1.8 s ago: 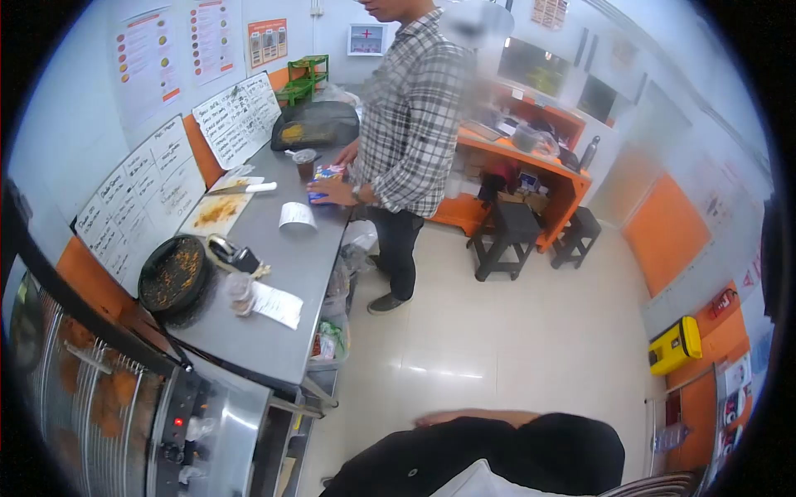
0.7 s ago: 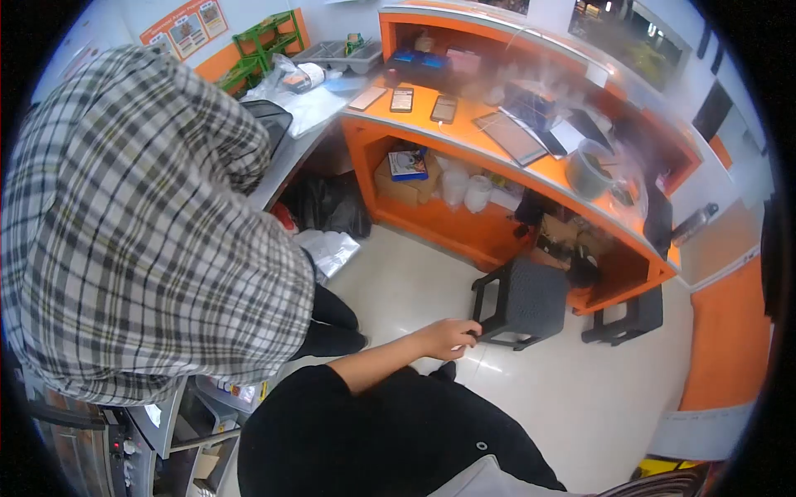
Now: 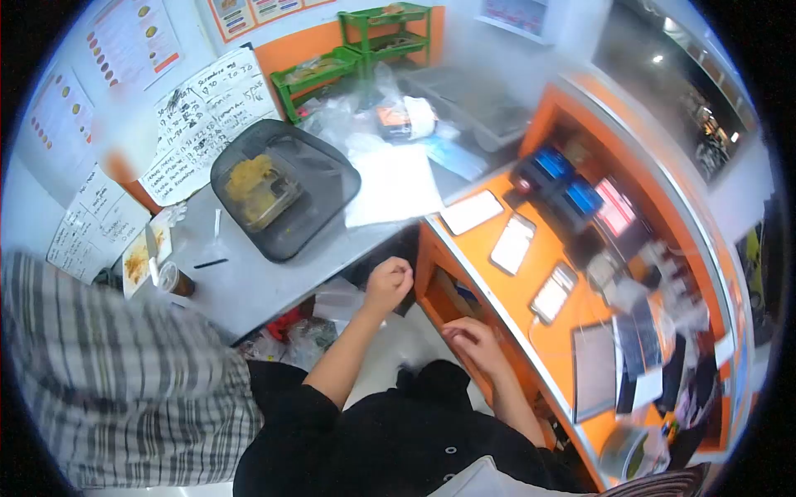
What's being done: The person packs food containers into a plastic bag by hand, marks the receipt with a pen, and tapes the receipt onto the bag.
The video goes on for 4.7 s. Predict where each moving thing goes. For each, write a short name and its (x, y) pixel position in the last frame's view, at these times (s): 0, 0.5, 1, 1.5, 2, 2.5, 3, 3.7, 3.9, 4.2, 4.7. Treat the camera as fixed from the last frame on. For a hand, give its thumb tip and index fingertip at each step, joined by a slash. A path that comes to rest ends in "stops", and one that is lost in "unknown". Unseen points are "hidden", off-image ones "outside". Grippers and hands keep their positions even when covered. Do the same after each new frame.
dark sauce packet: hidden hidden hidden (378, 44) (338, 50) (300, 152) (352, 232) (388, 230) (381, 224) (353, 269) (251, 365)
clear plastic bag: (391, 184) (391, 184) (391, 184) (391, 184) (391, 184) (391, 184) (384, 209) (396, 206) (425, 148) (390, 191) (338, 287)
left hand: (411, 276)/(407, 281) (362, 187)/(360, 187) (308, 194)/(304, 191) (263, 181)/(262, 178) (291, 94)/(269, 97) (288, 149)/(292, 148) (354, 216)/(360, 223) (374, 242)/(370, 230) (375, 219)/(368, 204) (352, 257)/(350, 236) (232, 344)/(239, 340)
right hand: (456, 337)/(449, 329) (411, 53)/(407, 52) (369, 52)/(368, 48) (378, 36)/(375, 36) (345, 38)/(334, 44) (376, 168)/(360, 156) (386, 216)/(379, 215) (383, 149)/(385, 158) (408, 95)/(401, 87) (376, 145)/(371, 139) (310, 198)/(291, 204)

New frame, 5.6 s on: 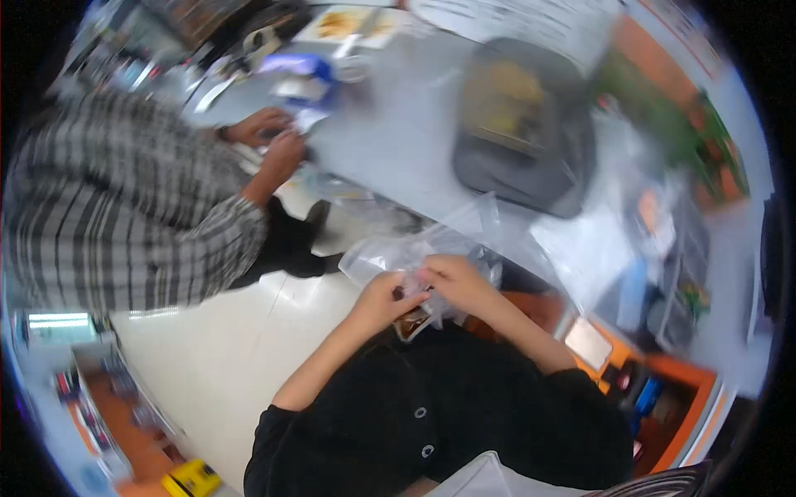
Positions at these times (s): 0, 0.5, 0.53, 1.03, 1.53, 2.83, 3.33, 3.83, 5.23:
dark sauce packet: (410, 323) (260, 394) (256, 398) (220, 415) hidden (151, 124) (174, 83) (196, 76) (196, 76)
clear plastic bag: (423, 261) (263, 362) (255, 366) (195, 382) (162, 330) (136, 125) (161, 88) (174, 74) (178, 63)
small clear lidded food container: hidden hidden hidden hidden hidden (211, 67) (211, 67) (209, 65) (196, 46)
left hand: (414, 294)/(403, 288) (242, 387)/(237, 385) (238, 390)/(232, 387) (203, 411)/(209, 415) (166, 351)/(165, 351) (144, 126)/(141, 116) (160, 83)/(172, 75) (152, 86)/(165, 77) (172, 58)/(177, 56)
right hand: (426, 274)/(425, 268) (266, 348)/(267, 345) (257, 355)/(258, 350) (168, 357)/(173, 357) (155, 332)/(159, 331) (123, 131)/(121, 134) (153, 76)/(154, 74) (182, 61)/(192, 51) (173, 48)/(190, 33)

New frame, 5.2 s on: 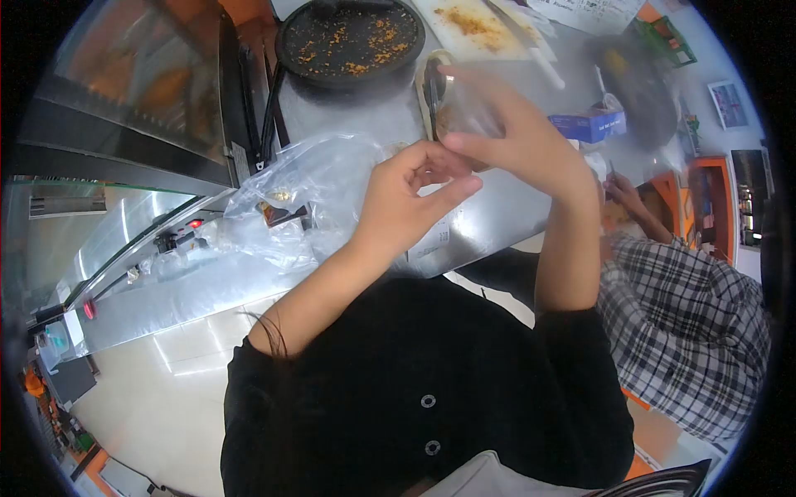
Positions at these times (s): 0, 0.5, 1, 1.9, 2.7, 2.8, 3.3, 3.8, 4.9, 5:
clear plastic bag: (305, 199) (305, 199) (305, 199) (317, 260) (285, 273) (287, 270) (275, 277) (308, 232) stops
small clear lidded food container: (468, 114) (456, 156) (414, 200) (277, 258) (320, 211) (320, 211) (320, 211) (320, 211) hidden hidden
small clear lidded food container: hidden hidden hidden hidden (391, 173) (386, 168) (362, 149) (438, 134) (403, 142) (408, 132)
long white printed receipt: (429, 236) (429, 236) (429, 236) (429, 236) (429, 236) (429, 236) (429, 236) (425, 182) (367, 250) (391, 295)
left hand: (470, 180)/(459, 166) (424, 174)/(421, 159) (412, 211)/(397, 175) (299, 320)/(299, 298) (288, 347)/(269, 339) (290, 346)/(270, 336) (263, 341)/(268, 316) (419, 212)/(400, 179) (346, 282)/(351, 259) (367, 273)/(381, 256)
right hand: (452, 144)/(453, 72) (433, 212)/(417, 82) (430, 190)/(418, 127) (273, 232)/(264, 226) (401, 190)/(367, 153) (399, 187)/(366, 148) (368, 184)/(336, 132) (447, 166)/(432, 111) (410, 166)/(390, 129) (417, 156)/(396, 115)

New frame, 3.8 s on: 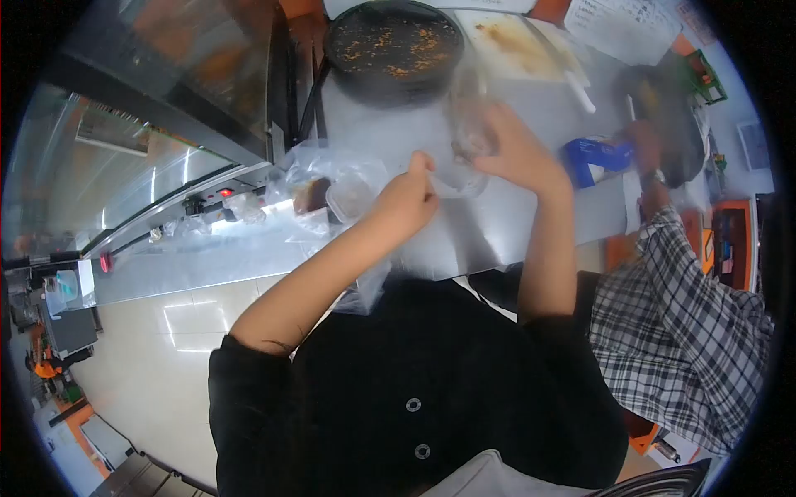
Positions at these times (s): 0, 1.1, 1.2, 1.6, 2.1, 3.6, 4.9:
clear plastic bag: (338, 211) (338, 211) (338, 211) (338, 211) (338, 211) (338, 211) (336, 244)
small clear lidded food container: (471, 130) (437, 140) (443, 127) (466, 142) (478, 172) (453, 199) (337, 245)
long white printed receipt: (455, 181) (390, 233) (408, 282) (437, 231) (429, 198) (492, 191) (509, 164)
left hand: (446, 204)/(430, 171) (363, 257)/(372, 233) (385, 248)/(402, 233) (461, 184)/(453, 182) (448, 177)/(432, 169) (468, 146)/(467, 129) (313, 341)/(313, 329)
right hand: (477, 159)/(467, 104) (442, 160)/(426, 122) (449, 147)/(433, 104) (473, 171)/(450, 104) (492, 209)/(461, 137) (510, 179)/(511, 164) (344, 278)/(307, 246)

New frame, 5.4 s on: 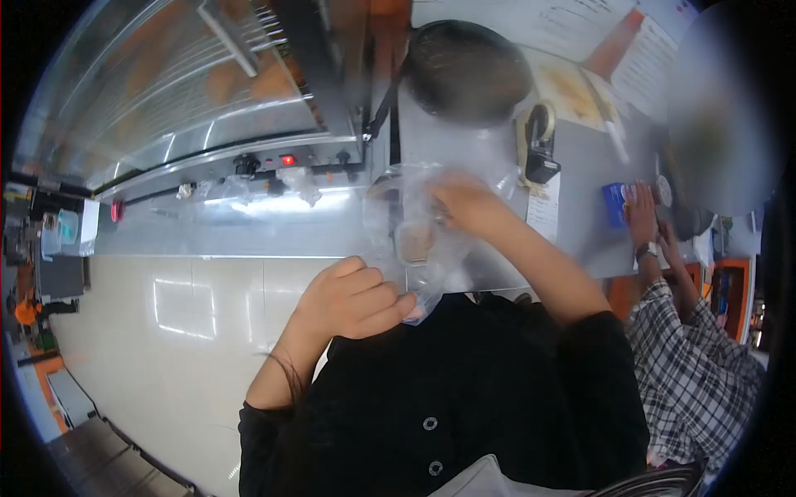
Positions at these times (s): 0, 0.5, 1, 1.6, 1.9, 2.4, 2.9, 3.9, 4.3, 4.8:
dark sauce packet: (387, 194) (387, 194) (387, 194) (387, 194) (387, 194) (387, 194) (387, 194) (478, 149) (466, 154) (466, 154)
clear plastic bag: (423, 236) (467, 203) (500, 209) (495, 207) (485, 210) (494, 217) (485, 209) (473, 202) stops
small clear lidded food container: (415, 241) (415, 241) (415, 241) (415, 241) (415, 241) (459, 216) (454, 211) (457, 190) stops
left hand: (399, 303)/(408, 296) (440, 237)/(450, 231) (463, 219)/(471, 207) (471, 249)/(491, 233) (484, 233)/(486, 214) (516, 242)/(521, 209) (501, 245)/(509, 208) (485, 213)/(480, 186) (489, 207)/(479, 179) (498, 210)/(489, 187)
right hand: (455, 220)/(430, 190) (429, 180)/(421, 170) (469, 206)/(472, 183) (466, 225)/(457, 203) (511, 227)/(509, 192) (499, 213)/(491, 196) (478, 214)/(454, 189) (493, 151)/(489, 143) (488, 203)/(484, 176) (490, 200)/(488, 175)

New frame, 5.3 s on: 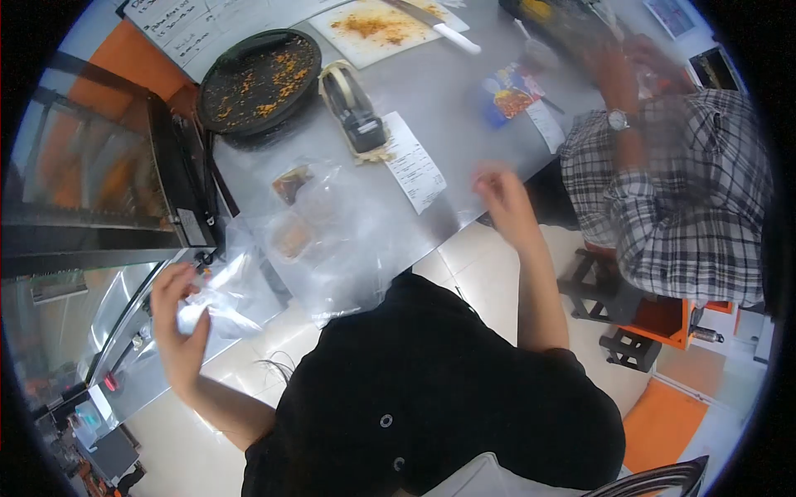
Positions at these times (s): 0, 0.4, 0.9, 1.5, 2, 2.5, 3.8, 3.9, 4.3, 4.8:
clear plastic bag: (305, 248) (328, 230) stops
black pen: (552, 106) (545, 100) (561, 102) (450, 201) (455, 207) (443, 208) (459, 150) (456, 151) (450, 154) (455, 159)
left hand: (200, 310)/(186, 280) (161, 380)/(134, 351) (374, 346)/(384, 344) (436, 242)/(440, 212) (426, 236)/(422, 202) unknown
right hand: (486, 184)/(482, 180) (551, 100)/(552, 91) (554, 118)/(561, 122) (433, 199)/(427, 183) (440, 202)/(437, 191) (433, 207)/(430, 193) (433, 142)/(429, 150) (426, 145)/(427, 153) (421, 150)/(430, 157) (425, 156)/(429, 163)

